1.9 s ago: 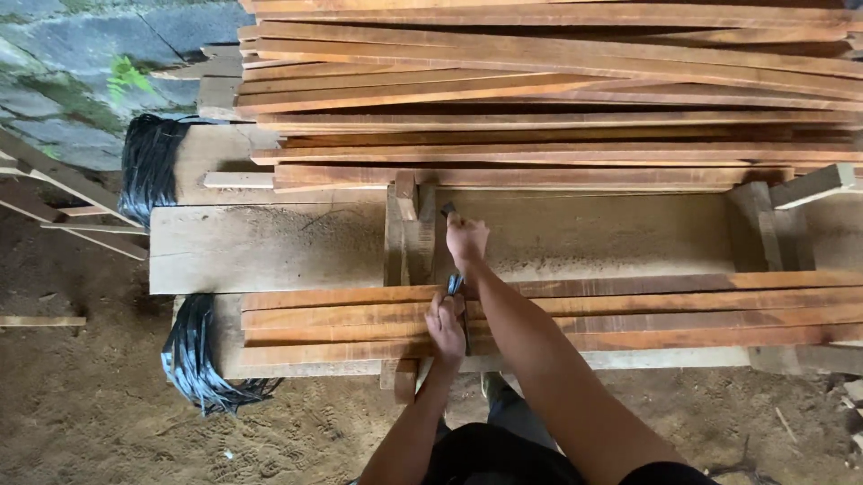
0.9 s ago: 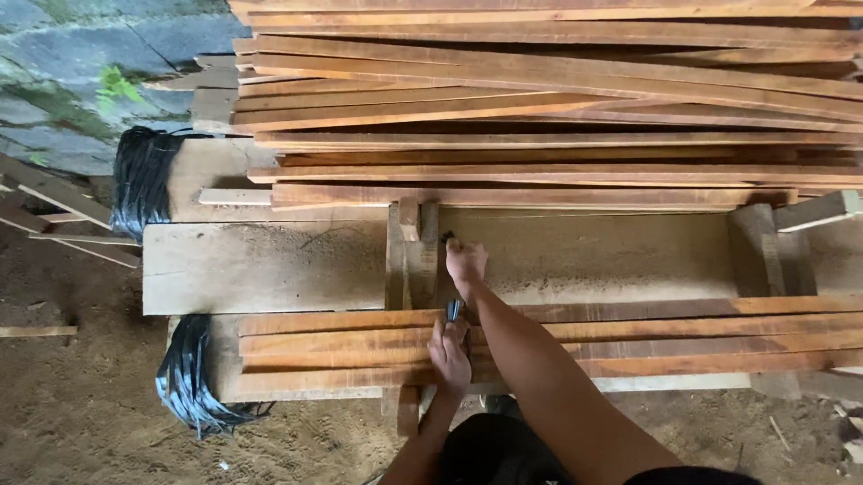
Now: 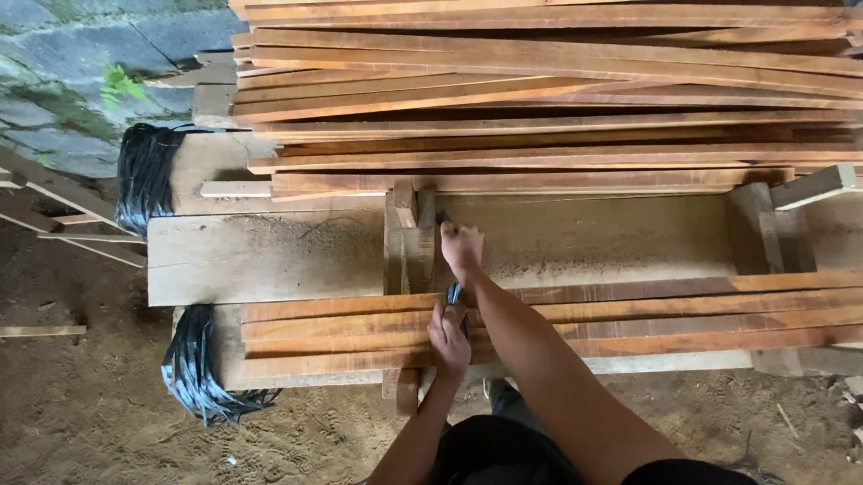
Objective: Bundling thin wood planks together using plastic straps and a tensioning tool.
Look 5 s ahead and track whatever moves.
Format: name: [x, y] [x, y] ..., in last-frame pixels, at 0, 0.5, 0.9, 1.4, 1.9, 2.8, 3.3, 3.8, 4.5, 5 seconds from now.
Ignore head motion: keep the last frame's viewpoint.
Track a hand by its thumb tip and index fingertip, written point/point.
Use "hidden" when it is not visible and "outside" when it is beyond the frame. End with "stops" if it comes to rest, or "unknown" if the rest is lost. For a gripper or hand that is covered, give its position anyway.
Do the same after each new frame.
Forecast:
left hand: [448, 307]/[459, 309] [447, 307]/[458, 308] [445, 292]/[454, 298] [440, 255]/[437, 265] [425, 248]/[429, 262] [442, 268]/[441, 274] [456, 277]/[452, 289] [458, 284]/[456, 280] [455, 278]/[451, 274] [454, 282]/[446, 276]
right hand: [448, 221]/[452, 236] [445, 225]/[445, 240] [464, 212]/[460, 228] [482, 256]/[477, 271] [460, 306]/[451, 289] [463, 292]/[463, 288] [492, 267]/[488, 285] [439, 242]/[442, 235] [453, 291]/[460, 276] [457, 289]/[456, 275]

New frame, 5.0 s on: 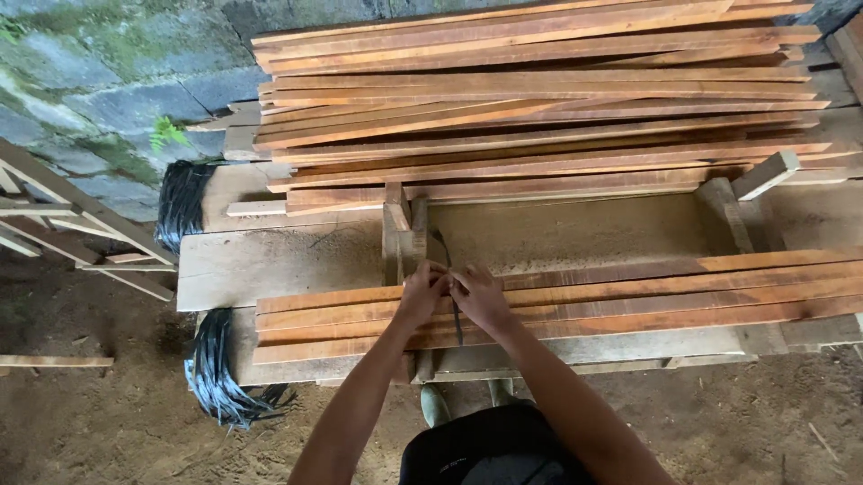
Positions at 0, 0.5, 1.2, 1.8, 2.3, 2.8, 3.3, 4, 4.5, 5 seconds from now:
black plastic strap: [453, 294] [453, 296] [452, 301] [450, 293] [451, 294] [451, 283] [449, 277] [448, 276] [446, 279] [454, 282]
left hand: [450, 275]/[443, 272] [449, 282]/[440, 274] [447, 282]/[430, 255] [441, 288]/[433, 279] [449, 287]/[436, 273] [455, 293]/[441, 285] [456, 295]/[442, 291] [458, 294]/[450, 290] [451, 293]/[447, 288] [453, 298]/[449, 297]
right hand: [454, 284]/[452, 271] [453, 287]/[453, 273] [450, 283]/[454, 286] [452, 278]/[448, 279] [454, 275]/[451, 281] [459, 263]/[455, 258] [454, 269]/[458, 271] [450, 263]/[454, 273] [449, 238]/[455, 245] [449, 237]/[453, 248]

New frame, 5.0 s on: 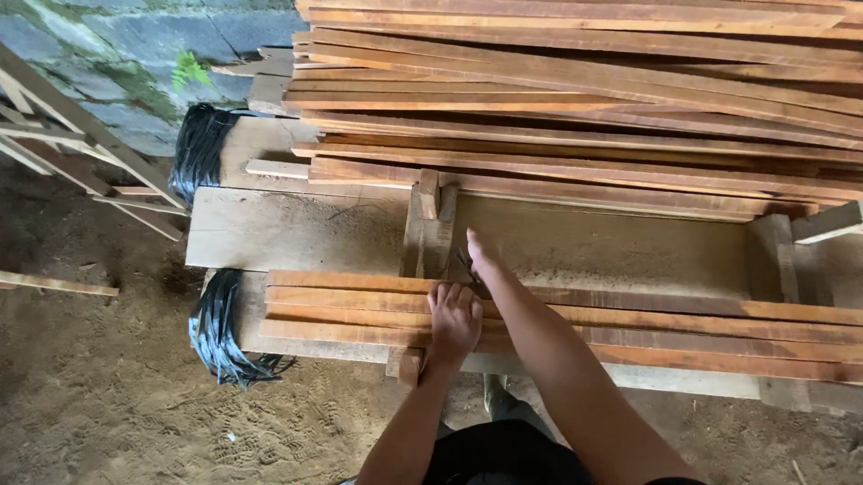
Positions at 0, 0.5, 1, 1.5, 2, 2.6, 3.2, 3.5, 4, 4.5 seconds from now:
black plastic strap: [473, 276] [477, 269] [488, 298] stops
black plastic strap: hidden hidden hidden hidden hidden hidden hidden hidden [208, 291] [227, 328]
left hand: [475, 298]/[471, 295] [481, 300]/[472, 294] [424, 283]/[421, 254] [406, 307]/[393, 273] [413, 349]/[392, 302] [330, 350]/[327, 308] [249, 300]/[256, 297] [233, 296]/[209, 283] [208, 286]/[215, 284] [225, 338]/[232, 329]
right hand: [472, 226]/[474, 238] [476, 220]/[477, 235] [475, 279]/[491, 275] [470, 301]/[487, 269] [458, 309]/[485, 275] [408, 311]/[432, 295] [424, 304]/[434, 297] [434, 300]/[451, 303] [416, 301]/[434, 303] [411, 311]/[431, 308]

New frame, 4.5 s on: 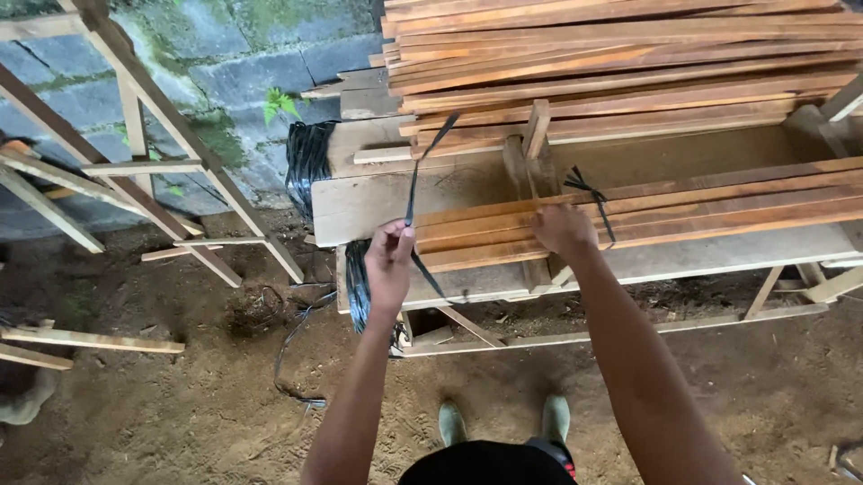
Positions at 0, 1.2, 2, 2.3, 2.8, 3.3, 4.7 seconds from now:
black plastic strap: [409, 226] [623, 225] [590, 189] [607, 174] [679, 168] [743, 172] [758, 167]
left hand: [409, 234]/[410, 228] [633, 223]/[630, 224] [512, 181]/[519, 184] [512, 168]/[518, 173] [644, 167]/[648, 166] [727, 169]/[722, 175] [743, 166]/[740, 170]
right hand: [533, 216]/[545, 217] [637, 240]/[621, 238] [677, 199]/[670, 195] [707, 181]/[701, 172] [717, 169]/[697, 148] [762, 174]/[749, 170] [788, 168]/[766, 169]

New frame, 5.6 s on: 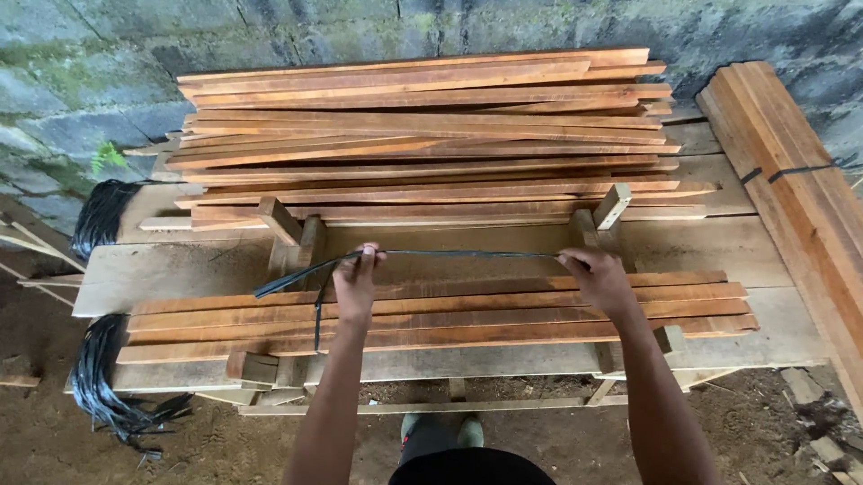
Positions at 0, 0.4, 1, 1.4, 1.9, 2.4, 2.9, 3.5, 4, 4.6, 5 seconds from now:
black plastic strap: [458, 253] [465, 254] [486, 276] [499, 270] [504, 279] [548, 263] [615, 236] [623, 276] [545, 282] [540, 348] [541, 345]
left hand: [369, 251]/[375, 247] [396, 257]/[404, 253] [454, 270]/[463, 269] [434, 265]/[442, 264] [434, 271]/[440, 272] [464, 260]/[469, 260] [444, 255]/[446, 267] [494, 378]/[502, 369] [518, 360]/[519, 354] [532, 352]/[539, 361] [536, 355]/[540, 369]
right hand: [564, 259]/[562, 251] [572, 251]/[577, 240] [462, 271]/[466, 262] [484, 270]/[485, 266] [484, 278]/[484, 273] [529, 263]/[528, 259] [588, 230]/[589, 229] [565, 251]/[564, 250] [550, 268]/[540, 265] [548, 275]/[550, 274] [545, 293]/[549, 286]

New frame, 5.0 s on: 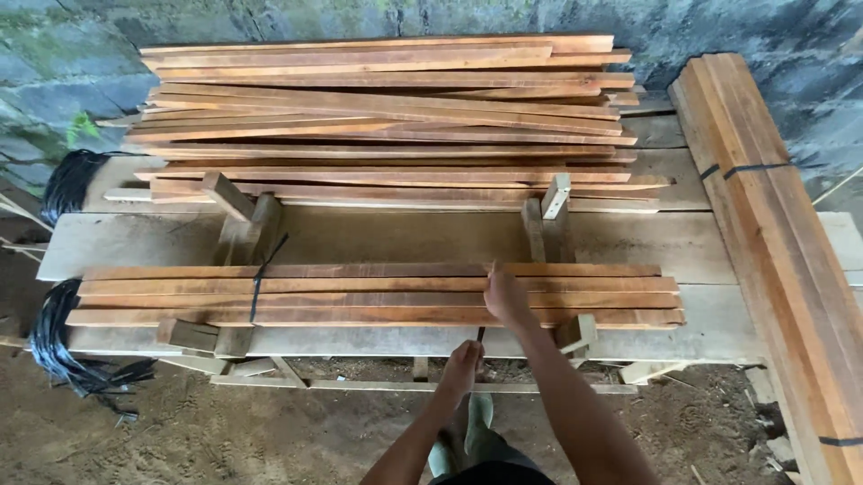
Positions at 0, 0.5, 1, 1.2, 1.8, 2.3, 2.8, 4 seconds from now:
black plastic strap: [481, 333] [485, 333] [487, 337] [488, 335] [494, 299] [483, 298] [481, 272] [480, 276]
left hand: [477, 343]/[481, 356] [484, 354]/[485, 367] [484, 382]/[482, 389] [486, 382]/[484, 388] [491, 344]/[496, 344] [478, 286]/[484, 290] [475, 255]/[487, 259] [482, 251]/[480, 248]
right hand: [488, 281]/[494, 275] [499, 293]/[503, 274] [499, 294]/[499, 277] [501, 291]/[500, 278] [494, 292]/[496, 299] [488, 242]/[482, 249] [493, 248]/[495, 251] [497, 243]/[491, 248]

